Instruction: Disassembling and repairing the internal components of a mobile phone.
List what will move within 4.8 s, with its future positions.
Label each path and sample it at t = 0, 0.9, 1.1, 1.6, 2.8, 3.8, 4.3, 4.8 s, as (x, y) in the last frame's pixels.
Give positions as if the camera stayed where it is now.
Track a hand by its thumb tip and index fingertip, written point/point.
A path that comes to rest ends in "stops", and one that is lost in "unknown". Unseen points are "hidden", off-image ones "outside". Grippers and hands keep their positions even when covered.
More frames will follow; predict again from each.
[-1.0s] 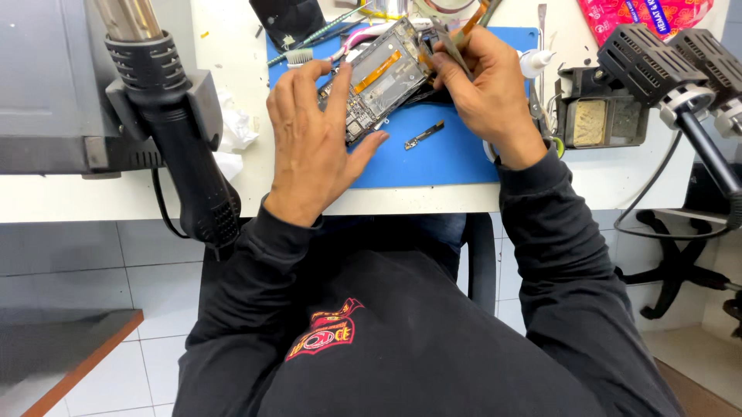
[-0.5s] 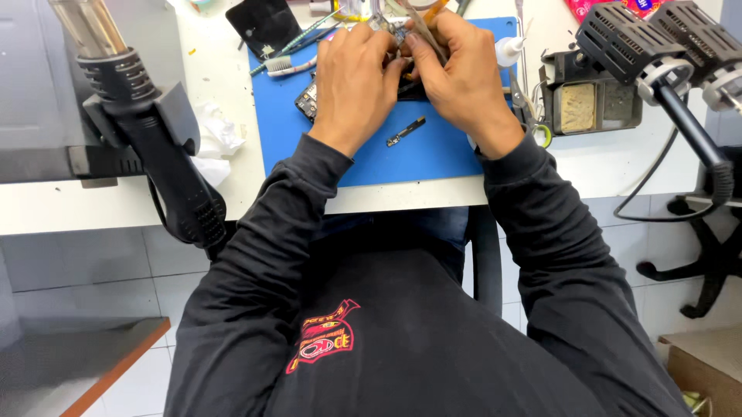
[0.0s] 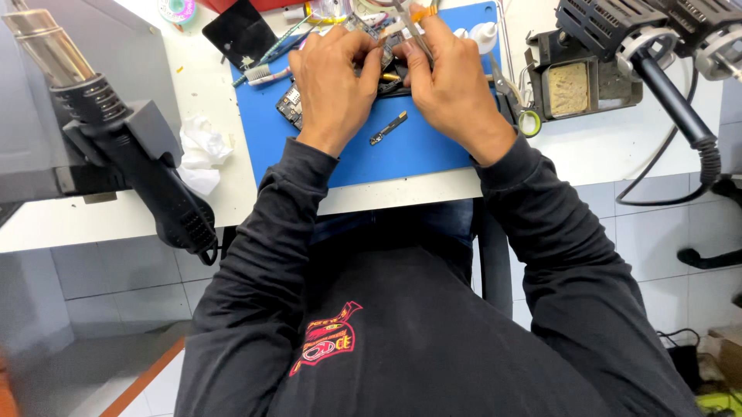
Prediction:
orange flex ribbon cable: (412, 20) (374, 28) (373, 25) (333, 17) (374, 93) (381, 105) (397, 82) (363, 81)
flat metal pry tool with green label: (414, 32) (410, 43) (410, 43) (422, 34) (418, 8) (431, 26) (446, 9) (433, 43)
opened gray phone chassis: (329, 83) (334, 81) (334, 79) (357, 77) (333, 68) stops
left hand: (375, 51)/(375, 62) (375, 50)/(367, 69) (376, 50)/(370, 68) (353, 38)/(347, 55) (379, 82)/(377, 95) (387, 91)/(386, 107) (391, 99)/(399, 104) (369, 90)/(360, 89)
right hand: (408, 46)/(397, 22) (405, 57)/outside (406, 58)/(418, 2) (414, 52)/(418, 2) (377, 34)/(387, 30) (396, 64)/(394, 29) (409, 31)/(413, 32) (402, 67)/(400, 54)

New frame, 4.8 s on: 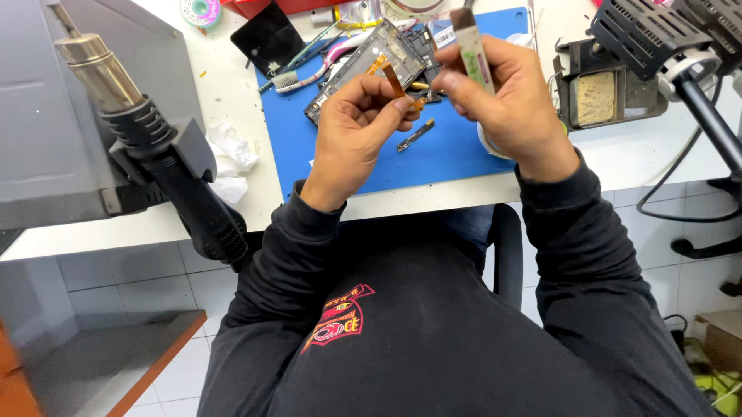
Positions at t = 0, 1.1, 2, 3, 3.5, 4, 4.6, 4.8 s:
orange flex ribbon cable: (400, 91) (402, 117) (383, 104) (328, 69) (318, 82) (317, 93) (351, 104) (381, 100)
flat metal pry tool with green label: (473, 54) (453, 118) (440, 124) (463, 65) (426, 52) (401, 49) (412, 71) (436, 134)
small narrow black circuit board: (415, 134) (415, 134) (412, 138) (437, 92) (396, 81) (371, 74) (383, 82) (413, 124)
left hand: (405, 101)/(396, 99) (387, 117)/(396, 113) (372, 108)/(372, 95) (353, 88)/(353, 87) (345, 85)/(337, 78) (341, 88)/(339, 87) (365, 104)/(363, 92) (354, 109)/(369, 82)
right hand: (440, 78)/(437, 63) (433, 114)/(429, 104) (424, 134)/(429, 127) (435, 82)/(439, 88) (399, 79)/(401, 73) (376, 86)/(374, 70) (385, 85)/(395, 91) (414, 110)/(413, 116)

